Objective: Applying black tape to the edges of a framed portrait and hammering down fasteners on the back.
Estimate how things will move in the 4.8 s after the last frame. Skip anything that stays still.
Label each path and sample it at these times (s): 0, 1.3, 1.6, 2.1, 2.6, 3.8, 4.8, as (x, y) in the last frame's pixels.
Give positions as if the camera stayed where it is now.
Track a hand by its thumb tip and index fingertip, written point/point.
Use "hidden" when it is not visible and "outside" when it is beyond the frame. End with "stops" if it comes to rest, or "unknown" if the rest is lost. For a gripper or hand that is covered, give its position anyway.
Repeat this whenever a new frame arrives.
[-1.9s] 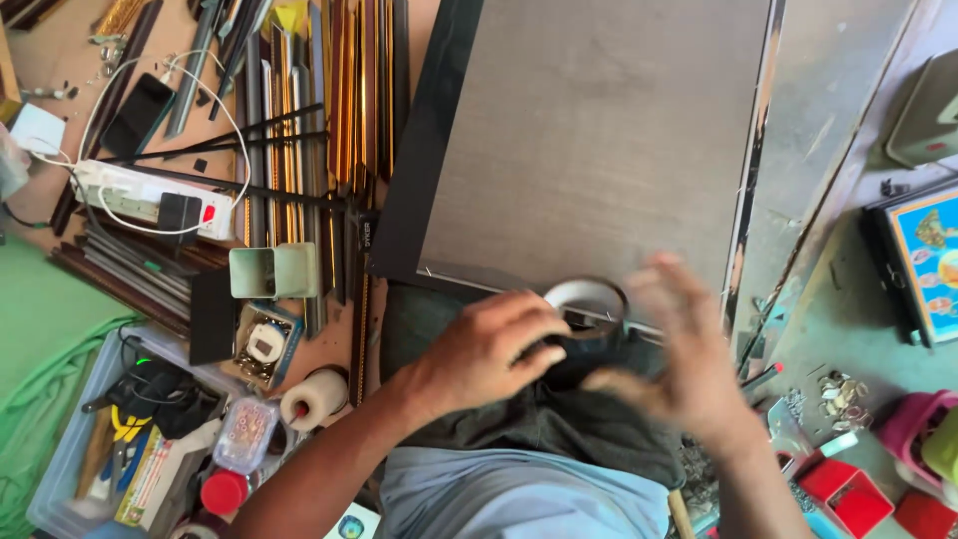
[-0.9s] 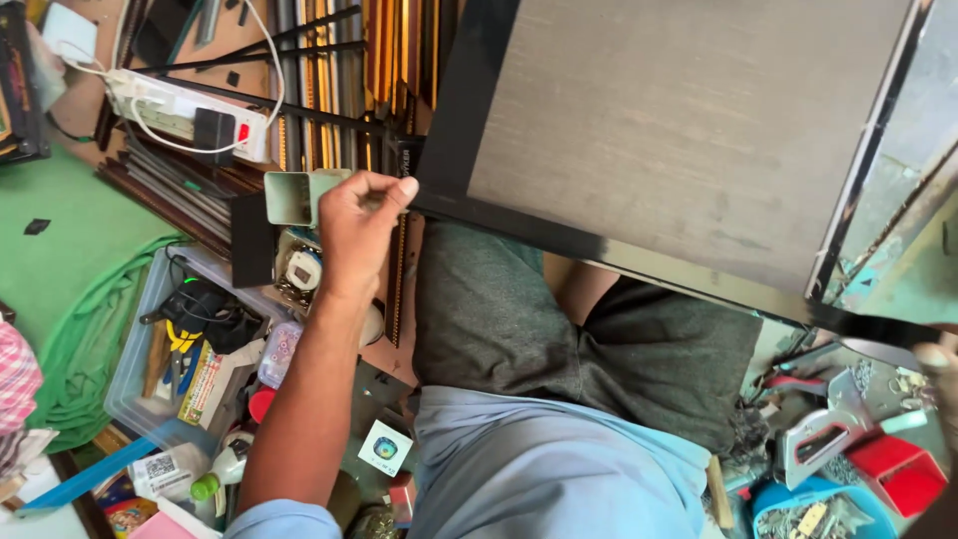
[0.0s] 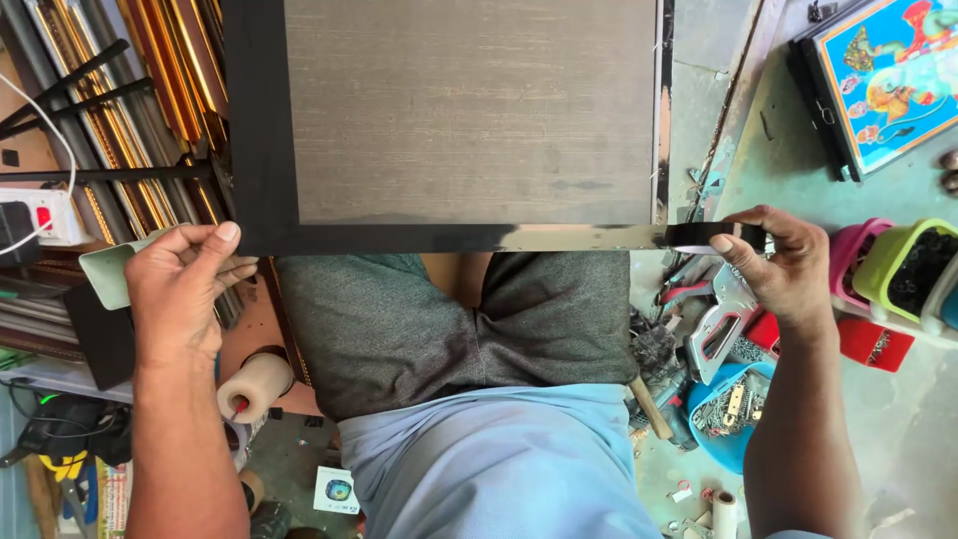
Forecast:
large picture frame with grey-brown backing: (464, 82) (441, 92) (433, 87) (445, 76) stops
roll of black tape: (753, 238) (676, 227) (676, 227) (676, 227) (676, 227) (795, 140) (602, 208)
black utility knife with red end: (681, 273) (681, 273) (681, 273) (681, 273) (698, 223) (691, 269) hidden
left hand: (230, 229)/(227, 235) (234, 222)/(253, 217) (244, 230)/(247, 221) (225, 252)/(227, 249) (585, 166)/(601, 116) (745, 194)/(756, 170) (572, 261)/(584, 234)
right hand: (714, 241)/(726, 232) (249, 330)/(235, 226) (463, 305)/(491, 217) (592, 273)/(656, 200) (680, 233)/(697, 253) (683, 281)/(708, 267) (596, 257)/(629, 211)

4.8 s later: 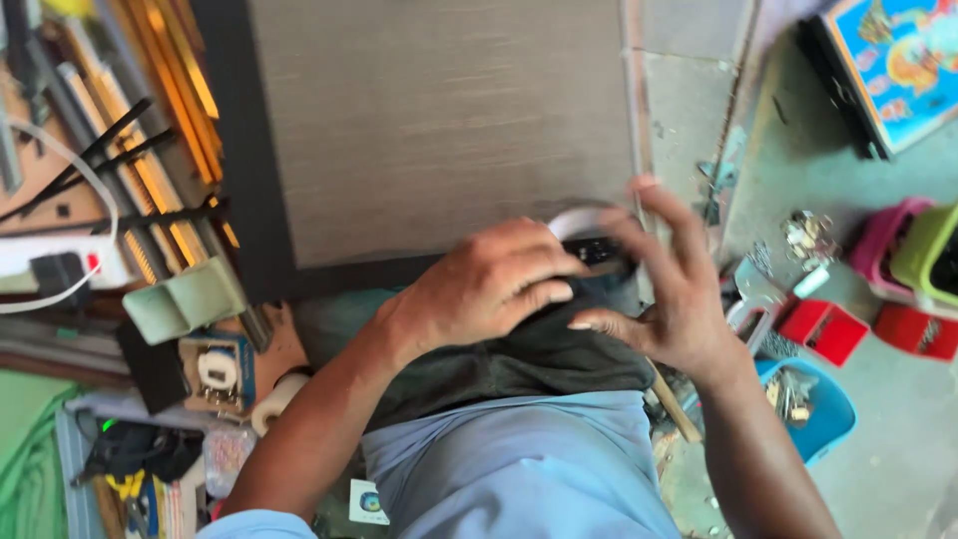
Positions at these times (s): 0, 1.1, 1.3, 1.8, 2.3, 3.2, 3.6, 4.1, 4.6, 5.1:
large picture frame with grey-brown backing: (434, 112) (434, 112) (434, 112) (434, 112) (434, 112) (424, 123) (421, 109) (420, 123) (401, 105) (420, 87)
roll of black tape: (590, 244) (795, 203) (766, 217) (734, 214) (729, 221) (677, 223) stops
black utility knife with red end: hidden hidden hidden hidden hidden hidden hidden hidden (666, 252) (746, 260)
left hand: (566, 290)/(577, 264) (240, 239)/(231, 242) (245, 243)/(233, 247) (252, 239)/(235, 239) (246, 246)/(234, 235) (234, 238)/(244, 230) (213, 250)/(252, 235) (250, 264)/(244, 236) (243, 264)/(183, 227) (703, 236)/(693, 206)
right hand: (592, 284)/(625, 239) (789, 227)/(792, 223) (735, 228)/(729, 211) (687, 218)/(715, 214) (676, 227)/(707, 221) (349, 335)/(378, 231) (245, 349)/(236, 249) (551, 290)/(612, 214) (700, 256)/(721, 258) (719, 268)/(722, 278)

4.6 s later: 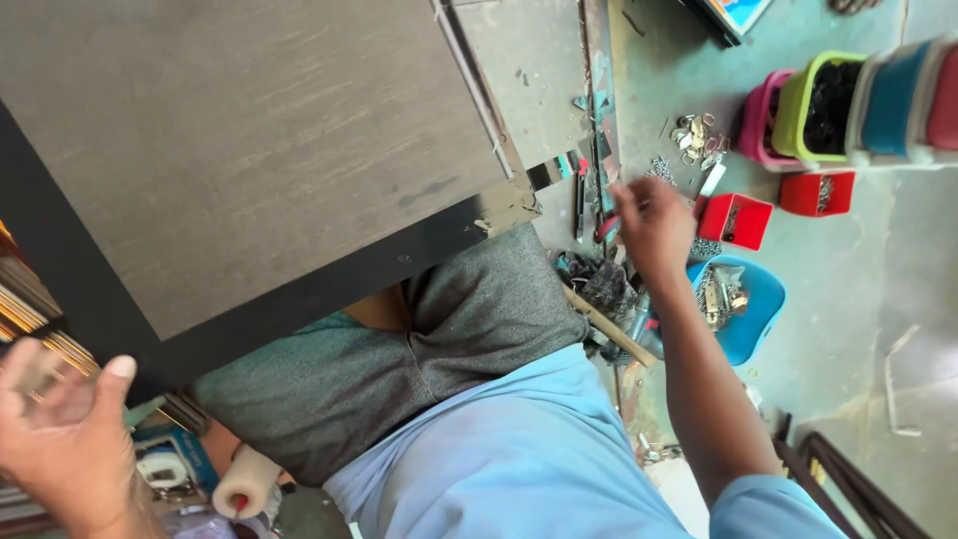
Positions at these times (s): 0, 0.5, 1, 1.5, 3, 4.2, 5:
large picture frame with grey-brown backing: (254, 135) (244, 116) (244, 116) (244, 116) (228, 119) (285, 140) (95, 218)
roll of black tape: (564, 166) (570, 172) (632, 153) (645, 149) outside outside (320, 308)
black utility knife with red end: (581, 198) (661, 180) (678, 244) (631, 243) (574, 228) (574, 228) hidden
left hand: (126, 362)/(38, 347) (594, 177)/(579, 148) (597, 184)/(598, 163) (602, 182)/(614, 159) (520, 23)/outside (15, 278)/outside (300, 378)/(213, 314)
right hand: (613, 191)/(635, 186) (639, 195)/(646, 204) (658, 236)/(648, 216) (612, 232)/(610, 199) (522, 254)/(567, 233) (398, 265)/(404, 266) (331, 393)/(340, 338)

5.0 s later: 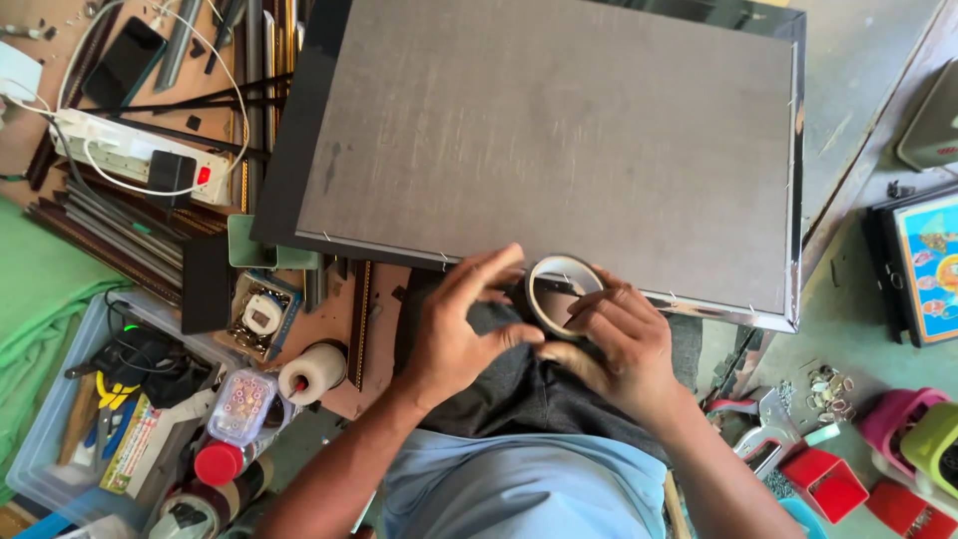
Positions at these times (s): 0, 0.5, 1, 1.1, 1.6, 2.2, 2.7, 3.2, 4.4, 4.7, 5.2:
roll of black tape: (566, 296) (686, 299) (648, 309) (641, 300) (622, 288) (625, 289) (617, 285) (619, 281) (914, 328) (890, 317) (875, 316)
left hand: (540, 333)/(519, 252) (285, 217)/(279, 225) (270, 212)/(268, 217) (270, 211)/(265, 216) (275, 209)/(267, 214) (275, 216)/(286, 212) (409, 285)/(354, 217) (418, 274)/(369, 214) (466, 301)/(434, 236) (464, 307)/(429, 243) (468, 315)/(421, 247)
right hand: (536, 359)/(571, 326) (649, 317)/(663, 270) (635, 304)/(634, 286) (633, 308)/(626, 290) (630, 294)/(580, 277) (637, 295)/(591, 280) (625, 288)/(580, 272) (613, 290)/(568, 264) (861, 308)/(867, 299) (835, 302)/(842, 297) (813, 299)/(821, 300)

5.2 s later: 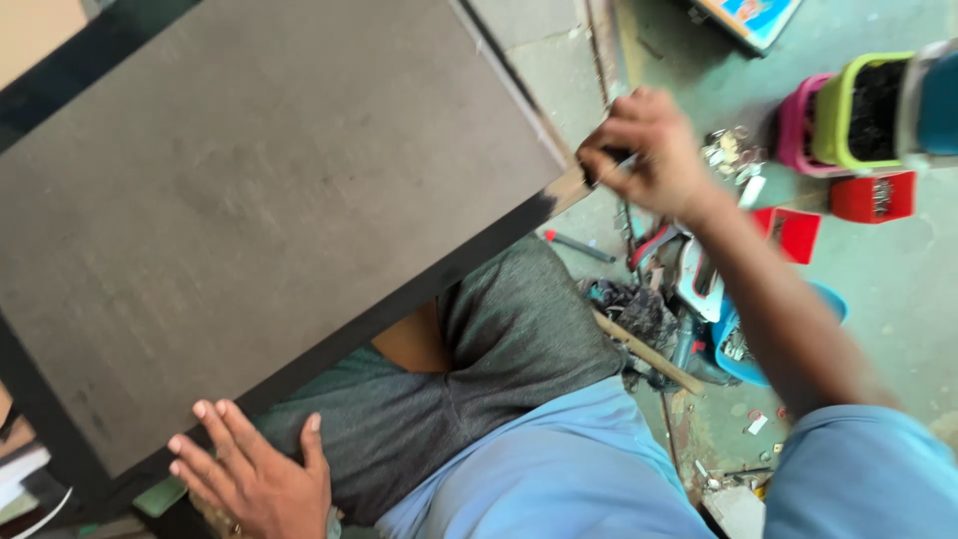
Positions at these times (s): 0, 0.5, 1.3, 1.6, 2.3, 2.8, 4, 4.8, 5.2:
roll of black tape: (614, 154) (597, 188) (634, 164) (621, 195) (689, 132) (589, 31) (351, 334) (474, 256) (403, 286)
black utility knife with red end: (578, 246) (578, 246) (607, 224) (743, 238) (671, 276) (576, 230) stops
left hand: (315, 413)/(218, 402) (629, 278)/(560, 190) (620, 143)/(614, 121) (622, 206)/(606, 201) (657, 167)/(655, 142) (594, 67)/(587, 49) (341, 376)/(291, 314) (73, 428)/(63, 429) (68, 433)/(53, 434)
right hand: (586, 159)/(594, 154) (572, 184)/(576, 187) (610, 243)/(624, 228) (734, 234)/(739, 224) (672, 253)/(681, 246) (567, 242)/(593, 195) (388, 369)/(393, 333) (459, 246)/(450, 228) (397, 292)/(379, 276)

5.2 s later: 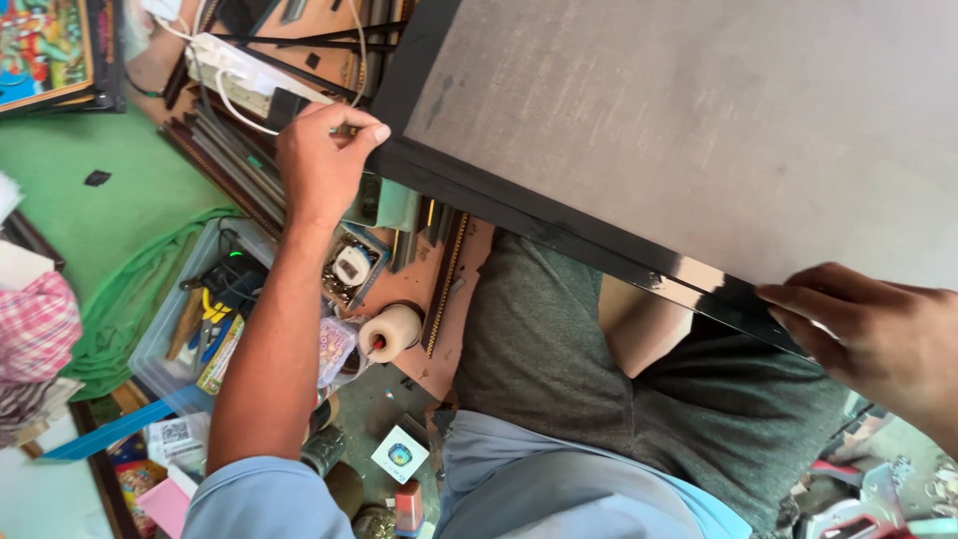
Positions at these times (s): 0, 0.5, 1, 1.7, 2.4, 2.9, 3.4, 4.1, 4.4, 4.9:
roll of black tape: (808, 322) (792, 298) (801, 290) (804, 292) outside outside outside outside outside (928, 349)
left hand: (384, 133)/(373, 123) (384, 129)/(373, 118) (377, 122)/(363, 90) (687, 359)/(695, 272) (555, 244)/(513, 163) (565, 239)/(521, 160) (561, 239)/(527, 168) (769, 376)/(747, 244) (925, 410)/outside outside
right hand: (772, 313)/(763, 286) (782, 321)/(736, 290) (801, 323)/(747, 277) (782, 313)/(747, 263) outside outside outside outside outside (941, 371)/(937, 374)

